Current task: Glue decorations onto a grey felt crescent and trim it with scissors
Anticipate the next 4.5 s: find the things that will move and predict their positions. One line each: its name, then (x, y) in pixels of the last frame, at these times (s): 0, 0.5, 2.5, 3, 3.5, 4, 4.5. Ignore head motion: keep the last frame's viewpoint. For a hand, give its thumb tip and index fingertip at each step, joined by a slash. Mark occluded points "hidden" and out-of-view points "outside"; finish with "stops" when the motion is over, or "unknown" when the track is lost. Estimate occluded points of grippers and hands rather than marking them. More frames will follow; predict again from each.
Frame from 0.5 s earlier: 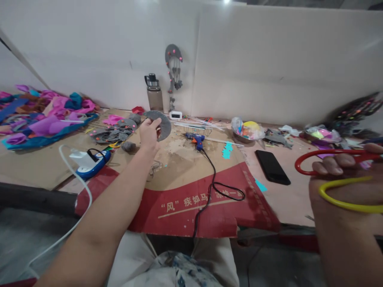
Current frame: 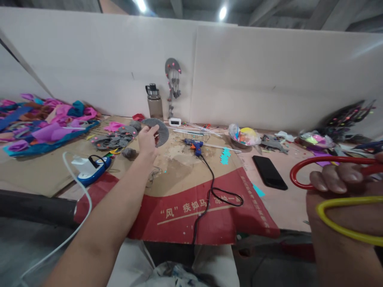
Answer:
grey felt crescent: (160, 131) (153, 128) (198, 151) (184, 141) (182, 141) (183, 144) (183, 145)
scissors with red and yellow handles: hidden (322, 122) (234, 131) (210, 138) (200, 143) stops
left hand: (159, 125)/(154, 130) (153, 123)/(148, 127) (202, 154)/(201, 156) (189, 138)/(186, 138) (185, 138)/(180, 139) (185, 138)/(183, 137) (186, 140)/(182, 136)

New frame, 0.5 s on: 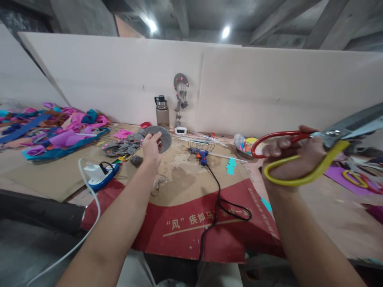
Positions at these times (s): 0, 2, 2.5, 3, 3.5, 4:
grey felt crescent: (162, 137) (205, 161) (191, 151) (189, 150) (190, 153) (190, 154)
scissors with red and yellow handles: (331, 139) (241, 142) (217, 149) (206, 153) stops
left hand: (162, 132)/(157, 136) (209, 164)/(207, 166) (196, 148)/(193, 147) (193, 147)/(188, 148) (193, 148)/(190, 146) (193, 150)/(190, 145)
right hand: (312, 135)/(304, 130) (231, 143)/(233, 140) (207, 154)/(210, 145) (214, 161)/(209, 150) stops

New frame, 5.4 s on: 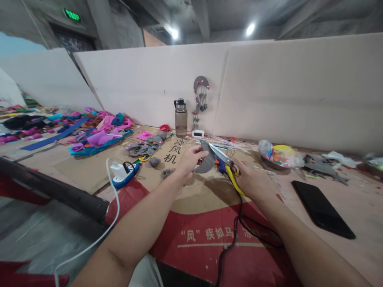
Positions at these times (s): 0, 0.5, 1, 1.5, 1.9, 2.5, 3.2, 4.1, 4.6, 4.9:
grey felt crescent: (206, 159) (205, 159) (205, 159) (206, 158) (210, 155) (211, 151) (218, 161) (206, 157) (200, 152) (200, 153)
scissors with red and yellow handles: (228, 163) (229, 161) (228, 162) (226, 162) (222, 163) (237, 158) (248, 156) (241, 154) (226, 161) (224, 161)
left hand: (211, 153)/(209, 152) (208, 154)/(208, 152) (206, 157)/(208, 153) (208, 152)/(207, 143) (208, 151)/(205, 144) (210, 150)/(201, 148) (219, 159)/(211, 156) (207, 153)/(203, 151) (201, 147)/(198, 146) (202, 146)/(199, 145)
right hand: (236, 169)/(233, 164) (236, 166)/(232, 158) (235, 168)/(231, 160) (234, 169)/(231, 163) (227, 173)/(223, 166) (226, 163)/(228, 160) (234, 161)/(242, 150) (232, 164)/(236, 150) (234, 169)/(229, 159) (234, 169)/(228, 158)

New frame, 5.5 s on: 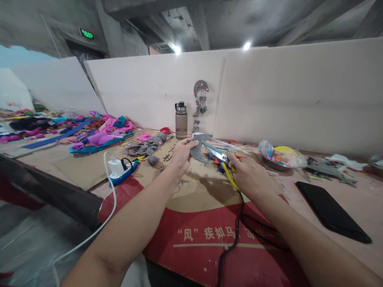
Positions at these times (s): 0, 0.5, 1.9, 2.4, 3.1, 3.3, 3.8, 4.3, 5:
grey felt crescent: (198, 148) (198, 148) (204, 147) (204, 155) (202, 156) (202, 154) stops
left hand: (200, 142)/(197, 140) (199, 143)/(198, 141) (204, 146)/(203, 144) (206, 147)/(207, 145) (205, 149)/(205, 146) stops
right hand: (236, 168)/(228, 155) (228, 167)/(226, 159) (232, 166)/(228, 154) (232, 164)/(229, 154) (234, 167)/(227, 156) (231, 165)/(228, 156) (230, 167)/(227, 157) (233, 169)/(226, 159) (229, 169)/(227, 159)

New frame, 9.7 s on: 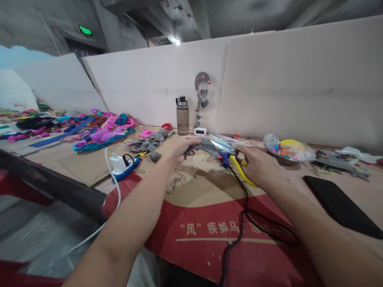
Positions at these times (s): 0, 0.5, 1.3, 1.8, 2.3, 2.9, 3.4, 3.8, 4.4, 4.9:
grey felt crescent: (202, 147) (203, 149) (206, 152) (207, 152) (208, 150) (209, 153) (210, 154) (210, 156) (208, 151) (200, 149)
left hand: (202, 141)/(202, 141) (202, 144)/(206, 141) (198, 148)/(206, 143) (199, 149)/(207, 143) (200, 147)/(203, 144) (206, 150)/(209, 146) (205, 151)/(208, 148) (203, 152)/(205, 150) (200, 149)/(202, 145) (200, 144)/(202, 142)
right hand: (239, 159)/(235, 147) (237, 161)/(232, 149) (236, 160)/(232, 150) (236, 159)/(232, 149) (236, 159)/(232, 151) (236, 160)/(233, 150) (236, 159)/(232, 150) (237, 161)/(231, 151) stops

